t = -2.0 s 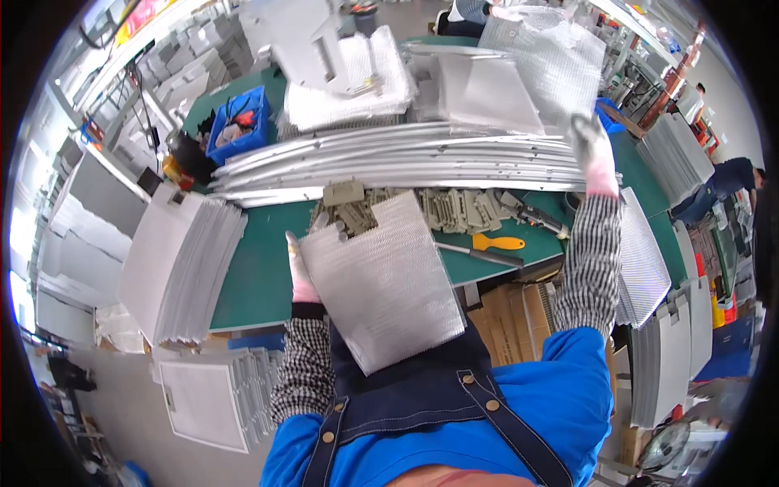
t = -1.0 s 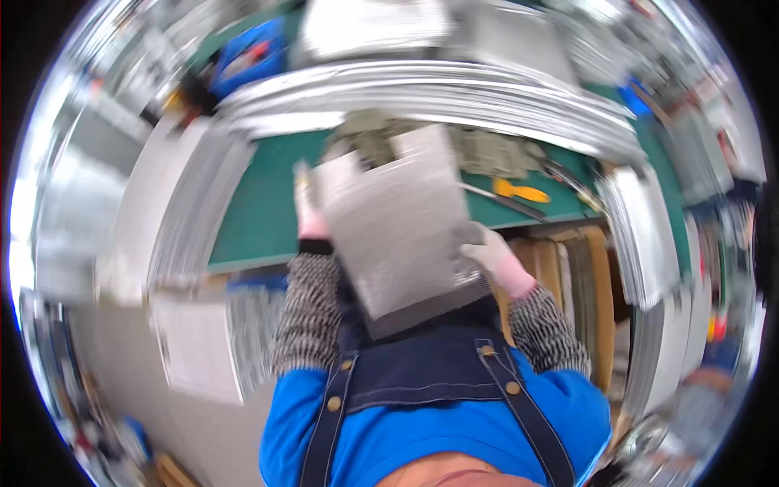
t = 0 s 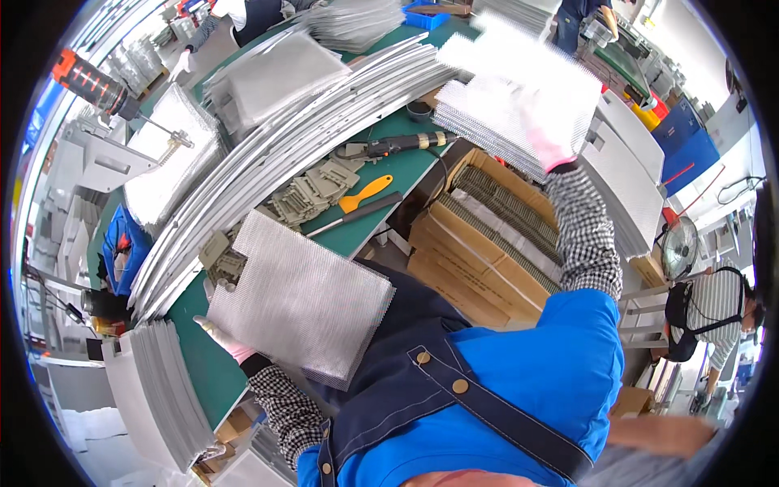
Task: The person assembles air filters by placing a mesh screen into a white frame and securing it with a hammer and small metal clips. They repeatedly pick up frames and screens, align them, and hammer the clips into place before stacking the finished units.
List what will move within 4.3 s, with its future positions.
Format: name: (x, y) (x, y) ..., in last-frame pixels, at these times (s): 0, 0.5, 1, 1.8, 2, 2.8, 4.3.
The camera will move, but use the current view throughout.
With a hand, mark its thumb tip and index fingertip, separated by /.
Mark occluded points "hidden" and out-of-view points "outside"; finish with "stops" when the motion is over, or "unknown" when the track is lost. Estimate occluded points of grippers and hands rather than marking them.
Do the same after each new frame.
notched silver mesh sheet stack: (302, 298) (301, 295) (304, 295) (297, 306) (251, 310) (255, 310) (243, 326)
notched shiny mesh sheet: (526, 85) (502, 104) (360, 204) (281, 312) (238, 318) (251, 310) hidden
left hand: (197, 314)/(213, 289) (196, 314)/(214, 284) (202, 316)/(225, 283) (184, 328)/(203, 276) (141, 356)/(152, 297) (160, 390)/(162, 329) (117, 384)/(104, 330)
right hand: (530, 106)/(531, 86) (507, 121)/(501, 96) (424, 142)/(424, 121) (333, 232)/(314, 201) (321, 263)/(300, 220) (318, 257)/(302, 238) (332, 231)/(310, 247)

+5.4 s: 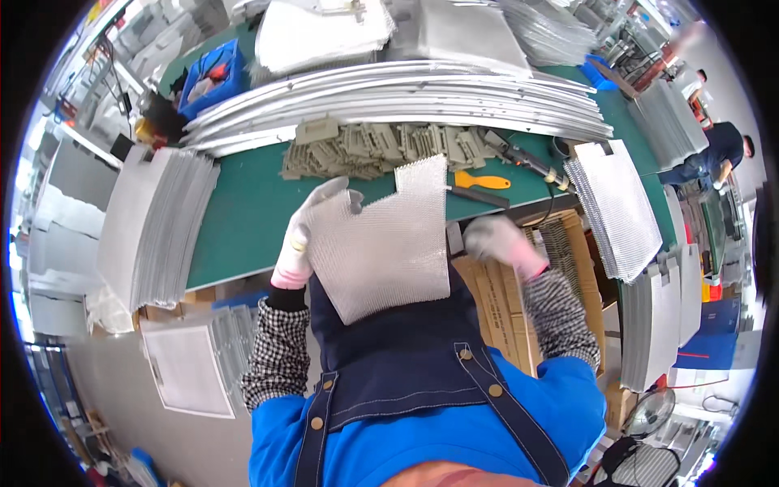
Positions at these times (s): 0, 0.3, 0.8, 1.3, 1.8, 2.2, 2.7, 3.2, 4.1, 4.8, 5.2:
gray-green plastic latch: hidden hidden (373, 146) (373, 169) (370, 174) (367, 170) (378, 182) (378, 181) (372, 175) (389, 183) (402, 207)
left hand: (303, 229)/(345, 185) (306, 187)/(346, 167) (298, 191)/(345, 167) (330, 184)/(315, 147) (358, 199)/(341, 188) (339, 179)/(337, 160) (366, 196)/(367, 171) (354, 200)/(348, 172) (317, 184)/(321, 170) (316, 185)/(325, 177) (327, 215)/(331, 203)
right hand: (464, 255)/(460, 245) (482, 164)/(482, 146) (393, 151)/(391, 145) (389, 162)/(380, 157) (391, 170)/(385, 165) (402, 172)/(375, 145) (404, 180)/(394, 162) (411, 177)/(401, 163) (491, 100)/(490, 100) (569, 109)/(567, 108) (419, 175)/(418, 162)

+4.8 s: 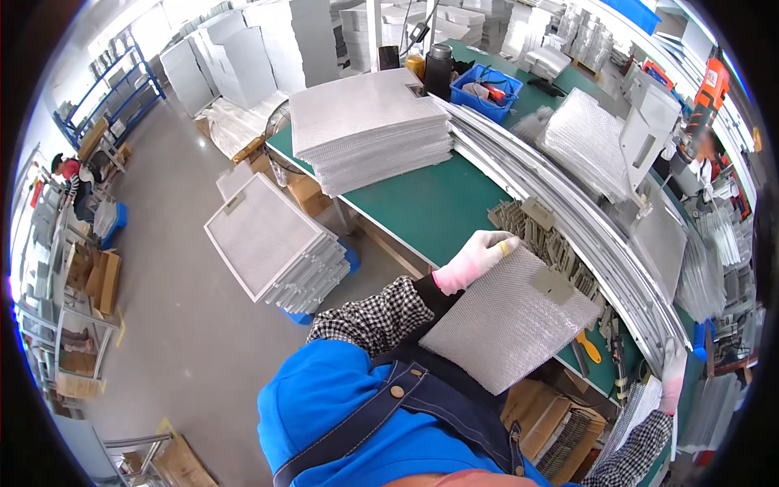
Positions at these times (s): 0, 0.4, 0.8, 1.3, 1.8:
notched silver mesh sheet stack: (511, 317) (517, 328) (515, 326) (514, 325) (517, 331)
gray-green plastic latch: (551, 286) (554, 306) (548, 305) (537, 303) (539, 310)
long aluminum frame strip: hidden (520, 249) (520, 265) (536, 285) (537, 291)
left hand: (516, 242)/(518, 242) (516, 267)/(518, 262) (509, 268)/(508, 255) (494, 270)/(494, 244) (495, 273)/(490, 254)
right hand: (668, 338)/(667, 337) (581, 297)/(585, 290) (549, 293)/(550, 282) (590, 330)/(593, 324) (584, 334)/(590, 332)

